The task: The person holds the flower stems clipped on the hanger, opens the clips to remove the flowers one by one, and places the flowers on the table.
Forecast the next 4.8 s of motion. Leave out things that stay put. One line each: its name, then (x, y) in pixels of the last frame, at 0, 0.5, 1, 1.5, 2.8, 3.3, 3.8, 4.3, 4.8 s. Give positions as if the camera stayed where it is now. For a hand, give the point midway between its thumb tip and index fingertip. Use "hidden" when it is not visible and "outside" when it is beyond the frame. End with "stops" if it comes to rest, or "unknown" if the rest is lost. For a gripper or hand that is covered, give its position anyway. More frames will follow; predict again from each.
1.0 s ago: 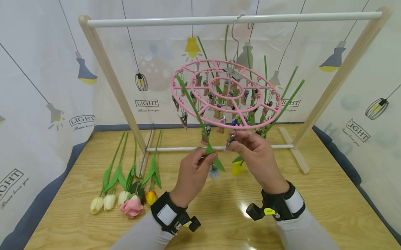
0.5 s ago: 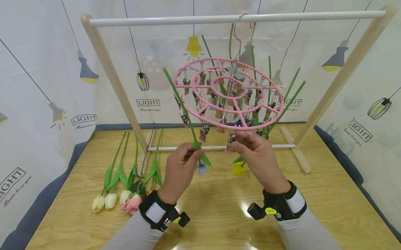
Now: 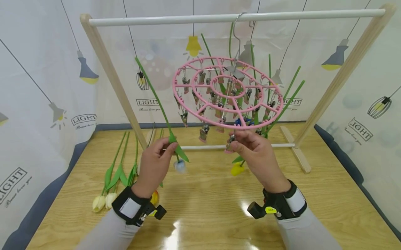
white tulip: (172, 138) (167, 153) (165, 163) (162, 166) stops
yellow tulip: (240, 162) (240, 162) (240, 162) (240, 162) (240, 162) (240, 162) (231, 152) (231, 154) (242, 144)
left hand: (179, 143) (173, 154) (169, 162) (167, 166) (187, 158) (202, 156) (209, 158) (218, 155) (236, 140)
right hand: (232, 139) (230, 140) (229, 141) (226, 142) (226, 155) (238, 148) (225, 153) stops

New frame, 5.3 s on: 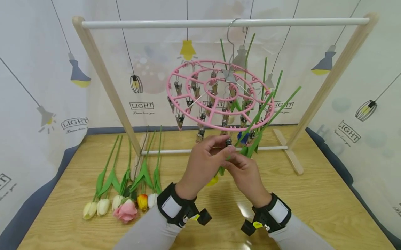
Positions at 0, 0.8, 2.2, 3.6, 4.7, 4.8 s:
yellow tulip: (234, 149) (235, 150) (241, 158) (318, 146) (313, 162) (313, 162)
right hand: (221, 158) (221, 159) (239, 158) (314, 149) (311, 163) (311, 164)

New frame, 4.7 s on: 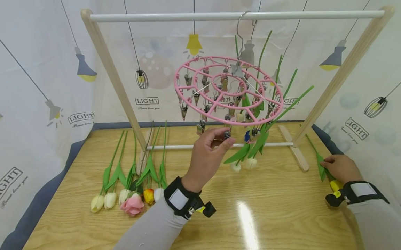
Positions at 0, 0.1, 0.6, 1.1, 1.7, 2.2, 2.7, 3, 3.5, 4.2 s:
cream tulip: (246, 148) (246, 148) (246, 148) (246, 148) (246, 150) (246, 152) (246, 153) (247, 152) (243, 156) (242, 156)
left hand: (232, 135) (232, 135) (232, 135) (231, 135) (231, 135) (229, 131) (233, 138) (245, 140) stops
right hand: (317, 161) (317, 161) (312, 147) (262, 143) (243, 150) (243, 152) (241, 154) (240, 155) (236, 158) (235, 160)

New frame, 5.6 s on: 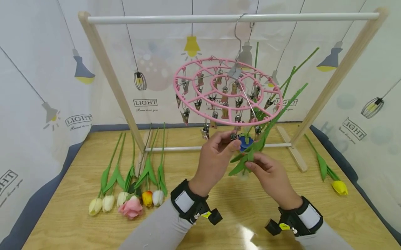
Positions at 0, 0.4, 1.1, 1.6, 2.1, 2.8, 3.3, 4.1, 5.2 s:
cream tulip: (250, 156) (275, 150) (334, 128) (328, 135) (314, 148) (309, 159) stops
right hand: (244, 158) (268, 151) (325, 131) (322, 139) (310, 150) (306, 158) (306, 160) (286, 147) (246, 149)

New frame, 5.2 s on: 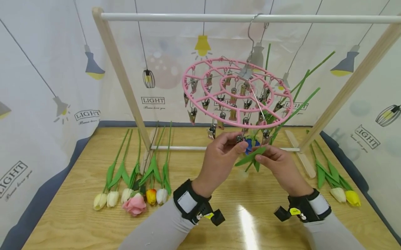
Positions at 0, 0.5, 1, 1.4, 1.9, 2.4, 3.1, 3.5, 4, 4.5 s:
cream tulip: (259, 151) (259, 153) (258, 154) (256, 156) (252, 158) (248, 159) stops
right hand: (254, 152) (254, 153) (252, 154) (249, 156) (244, 160) (240, 161) (240, 161) (240, 162) (241, 164) (243, 166)

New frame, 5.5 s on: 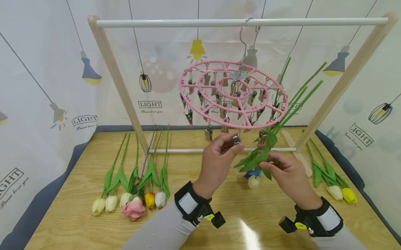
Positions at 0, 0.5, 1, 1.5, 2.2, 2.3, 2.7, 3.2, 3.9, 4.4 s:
cream tulip: (263, 156) (302, 139) (331, 131) (320, 140) (307, 159) (307, 160) (306, 162) stops
right hand: (258, 158) (294, 145) (320, 138) (314, 144) (303, 159) (303, 161) (303, 163) (300, 155) (269, 145) (255, 149)

